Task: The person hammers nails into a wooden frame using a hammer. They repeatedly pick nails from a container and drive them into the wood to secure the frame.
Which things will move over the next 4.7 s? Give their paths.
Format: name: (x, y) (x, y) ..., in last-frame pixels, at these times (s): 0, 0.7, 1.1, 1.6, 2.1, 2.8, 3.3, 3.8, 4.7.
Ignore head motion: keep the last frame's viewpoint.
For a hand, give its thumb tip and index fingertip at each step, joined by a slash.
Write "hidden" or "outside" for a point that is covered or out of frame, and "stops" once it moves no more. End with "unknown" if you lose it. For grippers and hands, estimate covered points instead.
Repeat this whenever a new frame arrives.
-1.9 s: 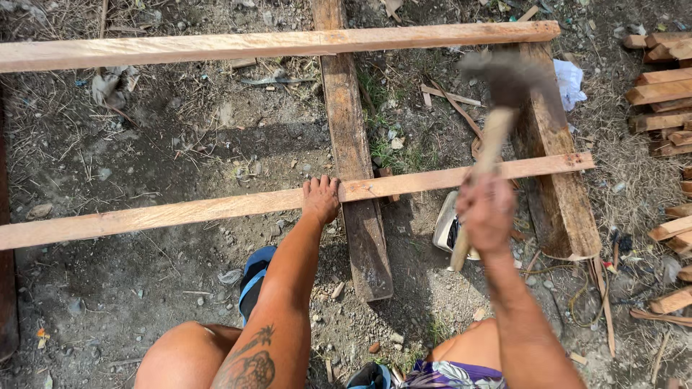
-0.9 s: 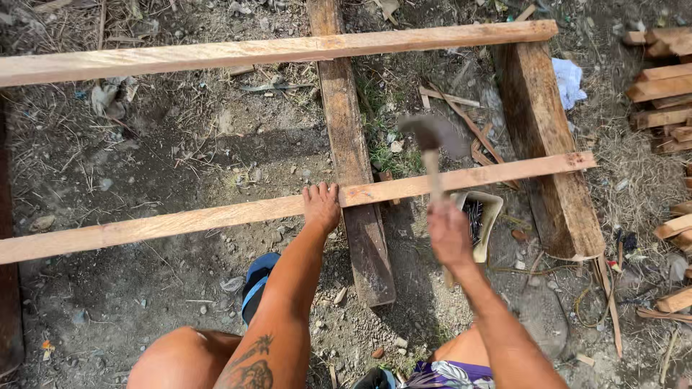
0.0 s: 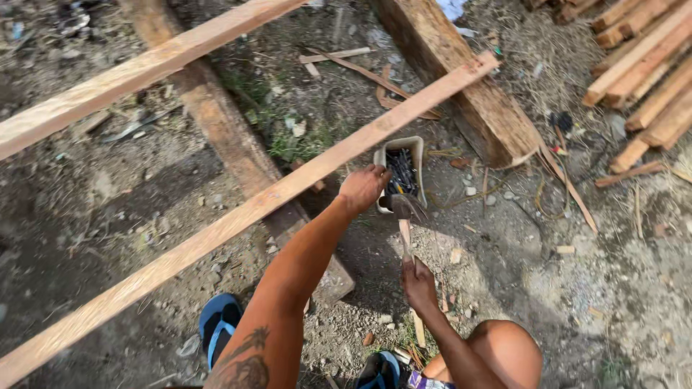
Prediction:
claw hammer with wooden handle: (405, 236) (395, 230) (310, 200) (278, 193) (327, 116) (435, 127) (400, 110) (407, 68) (311, 145)
metal nail: hidden (314, 193) (252, 195) (250, 200) (263, 212) stops
left hand: (376, 181)/(385, 168) (312, 197)/(313, 187) (258, 198)/(258, 195) (256, 202)/(257, 197) (261, 233)/(240, 202) (266, 229)/(244, 207) (266, 231)/(246, 210) (262, 232)/(241, 212) (256, 243)/(243, 214)
right hand: (403, 256)/(404, 272) (390, 249)/(389, 251) (324, 241)/(320, 233) (302, 230)/(306, 226) (345, 178)/(345, 182) (355, 164)/(346, 179) (355, 182)/(341, 182) (404, 122)/(377, 138) (334, 182)/(330, 191)

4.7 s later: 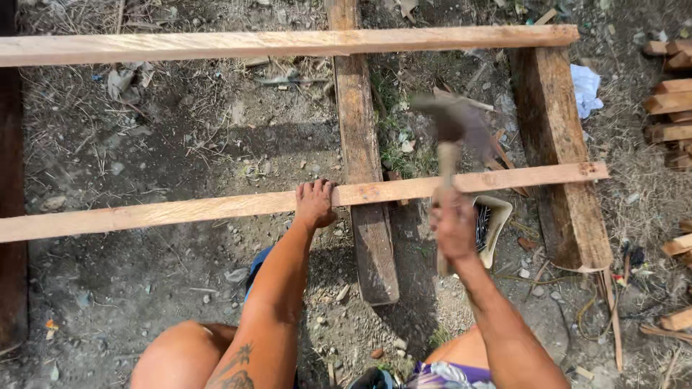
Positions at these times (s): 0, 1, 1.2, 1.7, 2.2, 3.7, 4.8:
claw hammer with wooden handle: (448, 162) (474, 287) (476, 278) (390, 261) (264, 310) outside (85, 283)
white plastic container of nails: (484, 229) (468, 222) (454, 249) (376, 293) (146, 351) outside outside
left hand: (330, 215)/(331, 185) (441, 245)/(431, 246) (426, 263)/(418, 262) (335, 316)/(329, 314) (125, 369)/(133, 372) outside outside
right hand: (452, 202)/(438, 207) (474, 310)/(461, 328) (483, 296)/(469, 309) (401, 308)/(393, 315) (240, 370)/(275, 375) outside (31, 317)/(63, 310)

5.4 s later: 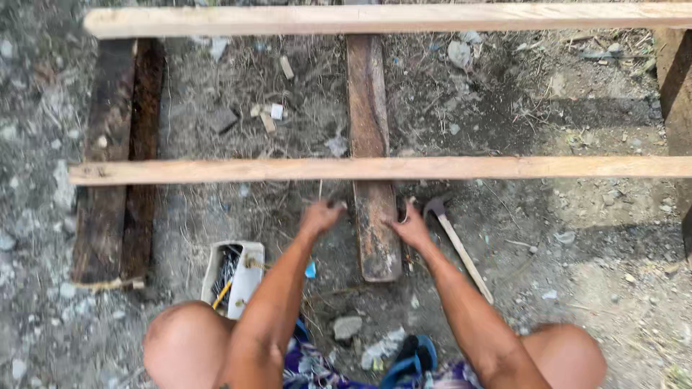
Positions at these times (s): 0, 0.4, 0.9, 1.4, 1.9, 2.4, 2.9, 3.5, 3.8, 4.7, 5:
claw hammer with wooden handle: (456, 242) (456, 242) (456, 242) (456, 242) (456, 242) (456, 242) (464, 234) (401, 211) (370, 149) (503, 106) (390, 168)
weathered brown wooden beam: (370, 135) (362, 140) (351, 135) stops
metal nail: hidden hidden hidden hidden hidden hidden hidden (338, 146) (338, 158) (344, 166) (344, 166)
left hand: (342, 209)/(334, 205) (349, 218)/(334, 215) (342, 226)/(328, 217) (348, 227)/(334, 221) (341, 229)/(331, 223) (339, 238)/(322, 230) (314, 205)/(322, 199) (337, 157)/(339, 150) (339, 163)/(339, 159) (329, 158)/(329, 160) (331, 157)/(325, 172)
right hand: (384, 220)/(404, 200) (359, 217)/(372, 204) (350, 212)/(369, 195) (357, 211)/(376, 196) (356, 216)/(374, 199) (369, 226)/(380, 207) (442, 241)/(476, 231) (401, 229)/(401, 227) (369, 179)/(370, 168) (425, 157)/(421, 162) (391, 185)/(397, 190)

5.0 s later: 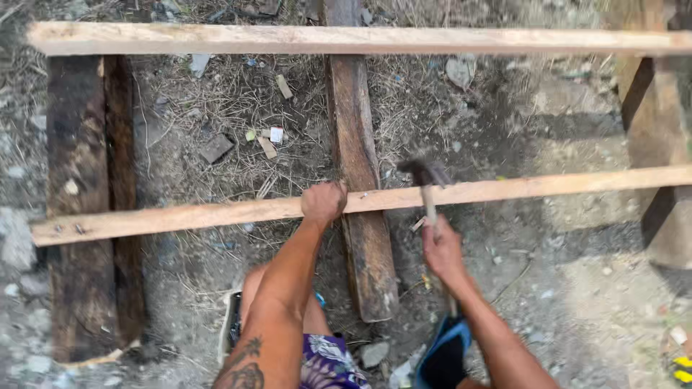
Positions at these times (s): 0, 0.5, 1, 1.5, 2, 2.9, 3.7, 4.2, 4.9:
claw hammer with wooden handle: (430, 211) (419, 170) (412, 152) (448, 253) (471, 250) (471, 250) (471, 250) (461, 240) (437, 224)
left hand: (347, 186)/(338, 199) (343, 191)/(333, 210) (339, 187)/(331, 208) (348, 189)/(338, 202) (382, 244)/(342, 234) (398, 242)/(345, 226) (395, 244)/(342, 226) (395, 249)/(341, 230) (385, 236)/(335, 219)
right hand: (425, 223)/(429, 226) (420, 187)/(426, 185) (411, 174)/(418, 171) (443, 260)/(440, 269) (397, 263)/(421, 233) (353, 291)/(390, 255) (360, 285)/(396, 250) (444, 257)/(465, 237) (392, 215)/(389, 208)

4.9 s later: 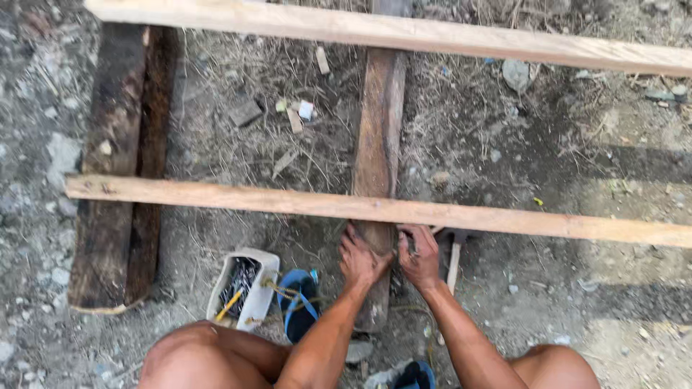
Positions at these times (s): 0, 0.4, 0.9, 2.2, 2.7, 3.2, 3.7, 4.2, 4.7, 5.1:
claw hammer with wooden handle: (454, 265) (454, 265) (454, 265) (454, 265) (454, 265) (454, 265) (454, 265) (454, 265) (470, 281) (422, 303)
weathered brown wooden beam: (377, 151) (380, 156) (379, 129) (381, 161) (382, 164) (379, 162) (380, 162) (384, 158) (377, 161) (377, 161)
left hand: (394, 252)/(347, 221) (398, 244)/(354, 221) (392, 246)/(346, 218) (375, 244)/(361, 233) (372, 246)/(360, 234) (371, 246)/(345, 235) (403, 288)/(356, 243) (401, 277)/(358, 235) (402, 264)/(345, 233) (384, 283)/(340, 251)
right hand: (405, 235)/(403, 227) (398, 183)/(399, 179) (346, 140)/(343, 131) (425, 243)/(436, 237) (407, 232)/(412, 218) (399, 223)/(410, 219) (402, 226)/(411, 215) (409, 216)/(409, 208) (456, 266)/(483, 261) (423, 294)/(426, 282)

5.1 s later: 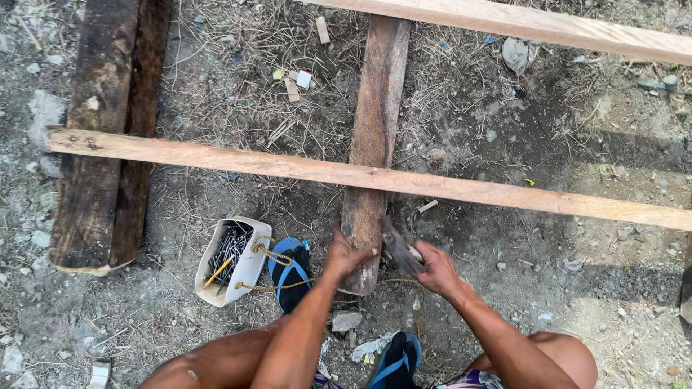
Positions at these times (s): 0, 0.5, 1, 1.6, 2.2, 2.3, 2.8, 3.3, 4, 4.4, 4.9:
claw hammer with wooden handle: (411, 254) (419, 222) (429, 187) (443, 165) (446, 226) (447, 227) (444, 235) (453, 214) (423, 163) (424, 166) (427, 161)
weathered brown wooden beam: (373, 135) (374, 131) (386, 128) (388, 138) (387, 136) (386, 132) (387, 142) (388, 133) stops
left hand: (373, 249)/(332, 219) (367, 245)/(338, 215) (358, 209)/(345, 212) (358, 199)/(354, 193) (363, 182)/(352, 178) (363, 182)/(352, 177) (363, 183)/(355, 176) (363, 187)/(357, 181) stops
right hand: (408, 261)/(412, 251) (418, 232)/(426, 234) (431, 198)/(432, 195) (432, 163)/(444, 162) (417, 235)/(431, 227) (415, 227)/(430, 222) (419, 233)/(423, 218) (420, 223)/(429, 213) (413, 150)/(422, 155) stops

